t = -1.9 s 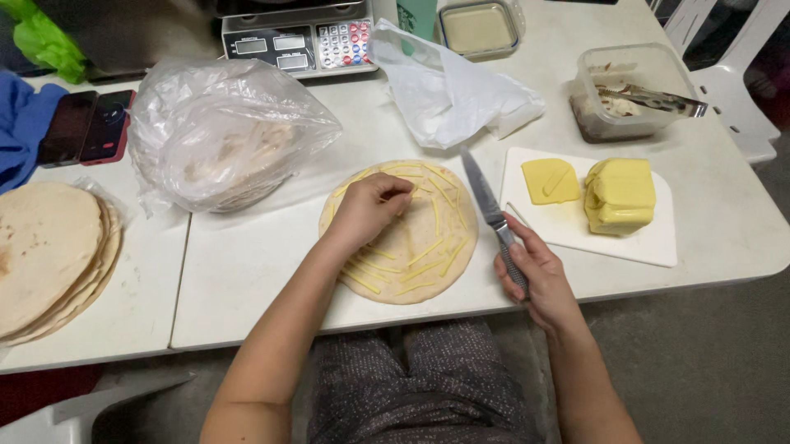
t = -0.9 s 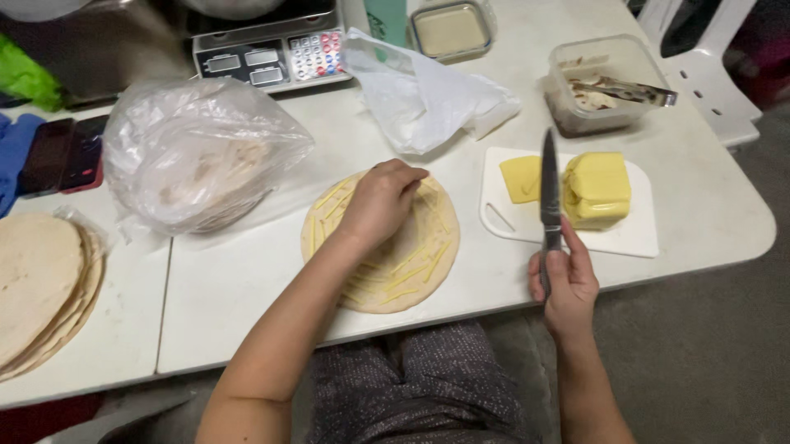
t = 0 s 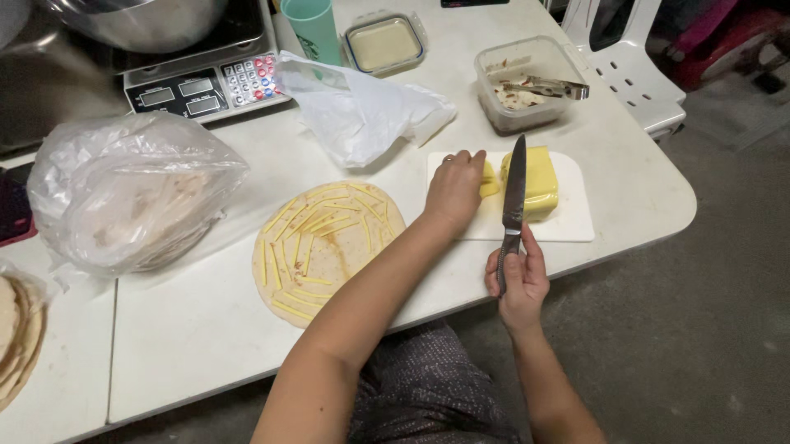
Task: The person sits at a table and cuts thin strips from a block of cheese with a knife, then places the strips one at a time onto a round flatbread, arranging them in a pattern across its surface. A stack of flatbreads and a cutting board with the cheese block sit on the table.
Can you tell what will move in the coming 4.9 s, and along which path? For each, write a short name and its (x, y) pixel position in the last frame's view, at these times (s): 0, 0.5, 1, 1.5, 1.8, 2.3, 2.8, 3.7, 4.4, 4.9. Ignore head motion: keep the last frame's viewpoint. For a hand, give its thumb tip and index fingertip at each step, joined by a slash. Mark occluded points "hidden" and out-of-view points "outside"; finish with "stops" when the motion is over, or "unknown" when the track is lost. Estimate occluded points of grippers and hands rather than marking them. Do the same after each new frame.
steel kitchen knife: (512, 216) (470, 212) (466, 211) (478, 205) (507, 215) (424, 257) (360, 272) (354, 270) (426, 224) (428, 223)
small flat cheese piece: (485, 180) (454, 183) (453, 183) (469, 180) (480, 171) (473, 177) stops
thin cheese strip: hidden hidden hidden (463, 176) (429, 193) (369, 222) (307, 252) (328, 244) (333, 231) (333, 234)
left hand: (470, 185)/(480, 155) (443, 176)/(449, 166) (447, 177)/(452, 166) (459, 177)/(466, 167) (475, 168)/(476, 151) (372, 218)/(387, 200) (296, 247)/(303, 238) (324, 244)/(327, 226) (332, 239)/(332, 230) (331, 238)/(331, 230)
right hand: (512, 257)/(525, 224) (480, 258)/(484, 227) (479, 259)/(480, 227) (493, 255)/(493, 224) (514, 261)/(522, 230) (450, 286)/(436, 254) (390, 305)/(378, 272) (384, 305)/(367, 275) (443, 259)/(439, 225) (443, 259)/(441, 225)

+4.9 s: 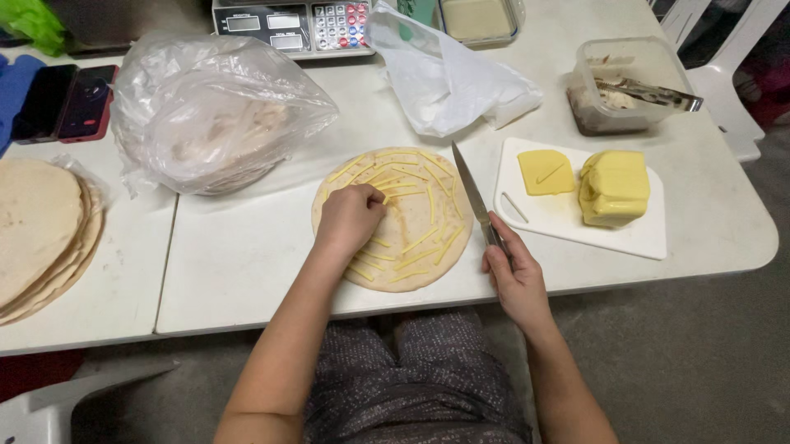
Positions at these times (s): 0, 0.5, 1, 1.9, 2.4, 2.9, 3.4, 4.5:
steel kitchen knife: (480, 212) (481, 213) (484, 212) (479, 218) (498, 211) (526, 214) (564, 209) (543, 214)
small flat cheese piece: (549, 171) (549, 171) (549, 171) (549, 171) (549, 171) (549, 171) (549, 171) (525, 175)
thin cheese strip: (383, 203) (376, 199) (385, 208) hidden hidden hidden (359, 214) (359, 214)
left hand: (380, 207)/(380, 200) (373, 199)/(373, 192) (386, 211)/(381, 206) (409, 194)/(410, 187) (405, 204)/(408, 200) (389, 195)/(396, 182) (452, 207)/(455, 196) (517, 169)/(521, 163)
right hand: (489, 250)/(492, 216) (490, 252)/(494, 218) (492, 249)/(495, 216) (499, 252)/(490, 220) (514, 244)/(509, 213) (536, 248)/(535, 215) (563, 244)/(576, 218) (542, 263)/(555, 233)

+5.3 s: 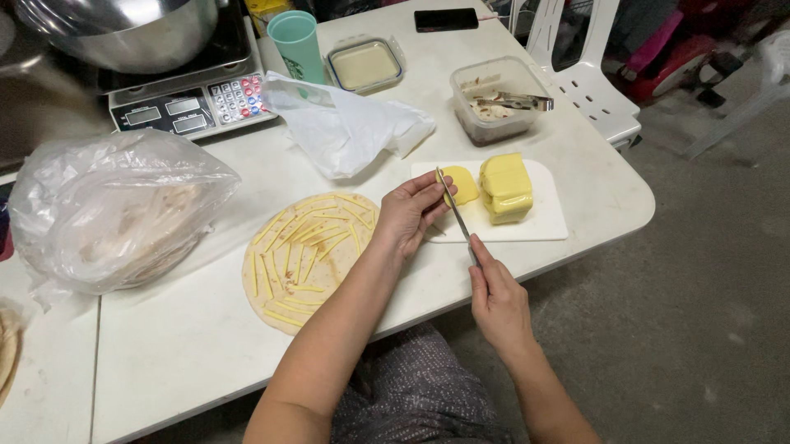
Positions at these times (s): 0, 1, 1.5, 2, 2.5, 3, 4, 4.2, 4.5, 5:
steel kitchen knife: (459, 221) (488, 225) (358, 302) (357, 290) (344, 291) (376, 278) (412, 239) (414, 239) (393, 268) (425, 238)
thin cheese strip: (442, 186) hidden hidden (308, 269) (318, 268) (319, 265) (338, 251) (335, 252) hidden hidden
thin cheese strip: hidden hidden hidden hidden (323, 271) (324, 269) hidden hidden hidden (352, 239)
left hand: (438, 185)/(441, 175) (455, 179)/(455, 163) (300, 272)/(307, 257) (303, 272)/(305, 252) (311, 270)/(312, 250) (313, 263)/(318, 246) (332, 256)/(340, 250) (332, 255)/(337, 245) (336, 233)/(346, 213) (355, 246)/(349, 234)
right hand: (473, 268)/(475, 236) (496, 271)/(501, 238) (394, 323)/(373, 299) (386, 326)/(373, 293) (380, 327)/(363, 296) (397, 306)/(382, 278) (431, 272)/(425, 241) (434, 271)/(426, 241) (424, 294)/(404, 266) (447, 265)/(435, 237)

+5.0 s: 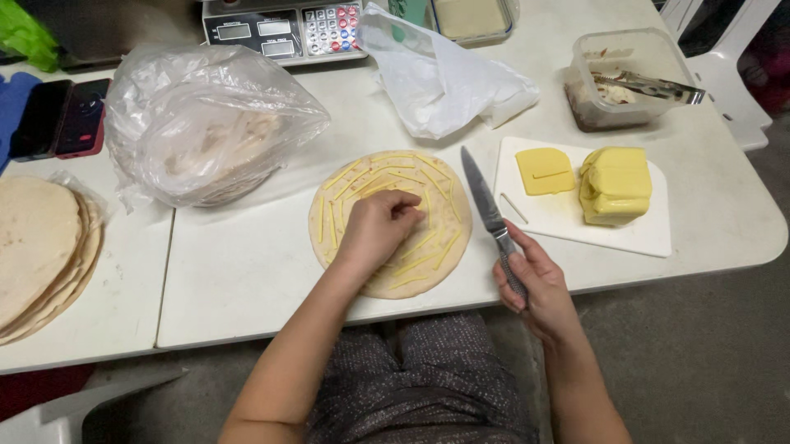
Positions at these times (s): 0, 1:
steel kitchen knife: (494, 223) (554, 217)
left hand: (419, 216)/(414, 202) (425, 190)/(427, 182)
right hand: (512, 257)/(504, 224) (563, 254)/(563, 217)

